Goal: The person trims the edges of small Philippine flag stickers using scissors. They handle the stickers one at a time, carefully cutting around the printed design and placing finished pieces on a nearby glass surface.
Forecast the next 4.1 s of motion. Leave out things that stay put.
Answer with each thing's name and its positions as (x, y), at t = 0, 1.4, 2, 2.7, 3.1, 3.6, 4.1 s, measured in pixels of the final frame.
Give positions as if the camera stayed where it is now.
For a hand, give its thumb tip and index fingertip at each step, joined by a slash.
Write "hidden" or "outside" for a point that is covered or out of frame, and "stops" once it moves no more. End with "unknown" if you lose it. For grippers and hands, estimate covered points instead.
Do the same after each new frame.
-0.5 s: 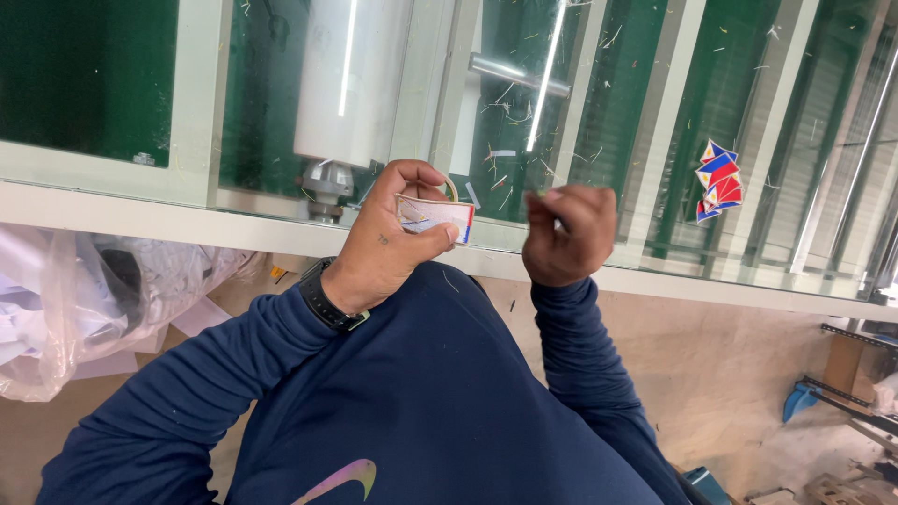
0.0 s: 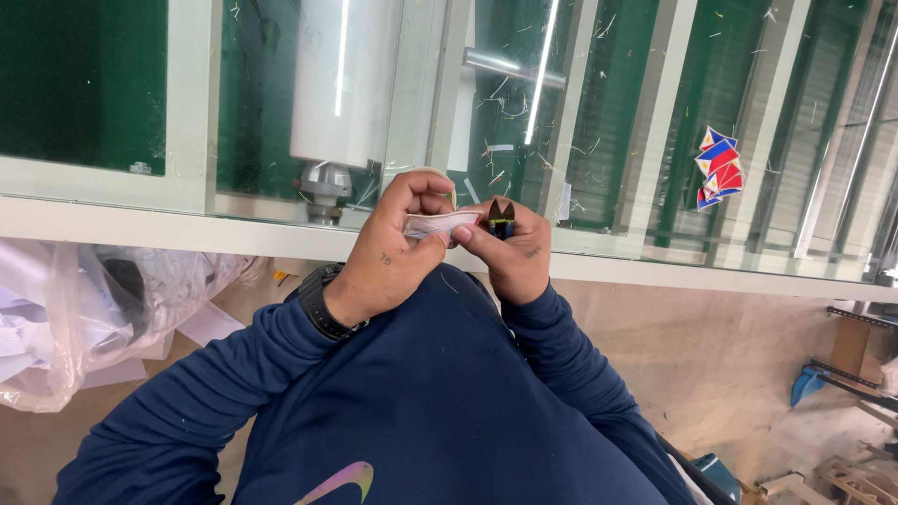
small stack of flag stickers: (442, 223) (445, 225) (433, 269) (541, 325) (604, 314) (658, 229) (665, 175)
blue-handled snip scissors: (501, 220) (491, 218) (484, 267) (583, 348) (627, 329) (674, 255) (625, 211)
left hand: (446, 237)/(448, 189) (431, 224)/(441, 212) (424, 258)/(439, 259) (532, 333)/(550, 330) (604, 314)/(607, 309) (661, 219)/(653, 220) (666, 180)/(662, 168)
right hand: (462, 230)/(471, 221) (456, 218)/(456, 219) (452, 273)/(445, 262) (551, 330)/(556, 313) (595, 318)/(593, 309) (669, 250)/(660, 236) (611, 230)/(644, 195)

